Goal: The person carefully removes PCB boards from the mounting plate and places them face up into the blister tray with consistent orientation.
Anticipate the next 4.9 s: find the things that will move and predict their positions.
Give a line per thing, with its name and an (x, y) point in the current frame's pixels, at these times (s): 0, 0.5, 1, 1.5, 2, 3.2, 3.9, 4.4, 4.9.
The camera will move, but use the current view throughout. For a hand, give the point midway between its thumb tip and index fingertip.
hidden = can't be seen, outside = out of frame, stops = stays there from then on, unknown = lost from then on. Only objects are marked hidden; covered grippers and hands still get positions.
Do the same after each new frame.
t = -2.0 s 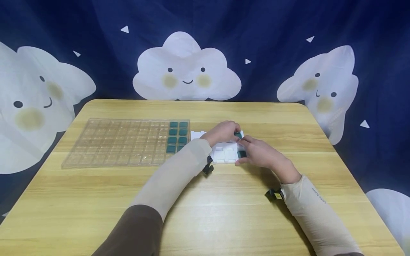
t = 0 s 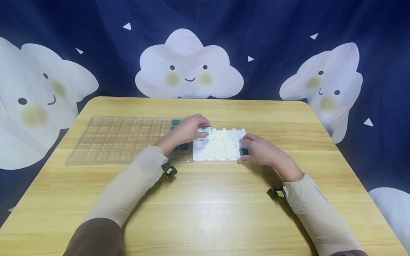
small green square PCB: (207, 129) (197, 134) (189, 141) (185, 148) (184, 153) (184, 156) hidden hidden hidden
left hand: (208, 130) (198, 135) (191, 142) (187, 149) (185, 154) (185, 156) (189, 154) (204, 150) (223, 150)

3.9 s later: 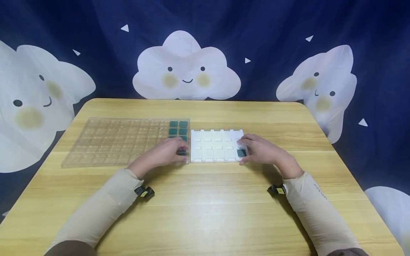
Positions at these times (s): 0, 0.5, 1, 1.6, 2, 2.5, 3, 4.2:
small green square PCB: (242, 153) (242, 153) (242, 153) (242, 153) (242, 153) (242, 153) (243, 153) (224, 148)
left hand: (187, 155) (202, 151) (221, 151) (235, 153) (241, 154) (244, 154) (244, 155) (225, 150)

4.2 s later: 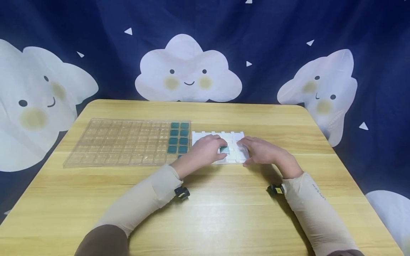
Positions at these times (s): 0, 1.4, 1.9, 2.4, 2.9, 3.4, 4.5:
small green square PCB: (224, 150) (192, 144) (182, 147) (174, 152) (172, 158) stops
left hand: (226, 151) (193, 146) (183, 149) (175, 154) (173, 159) (172, 160) (173, 163)

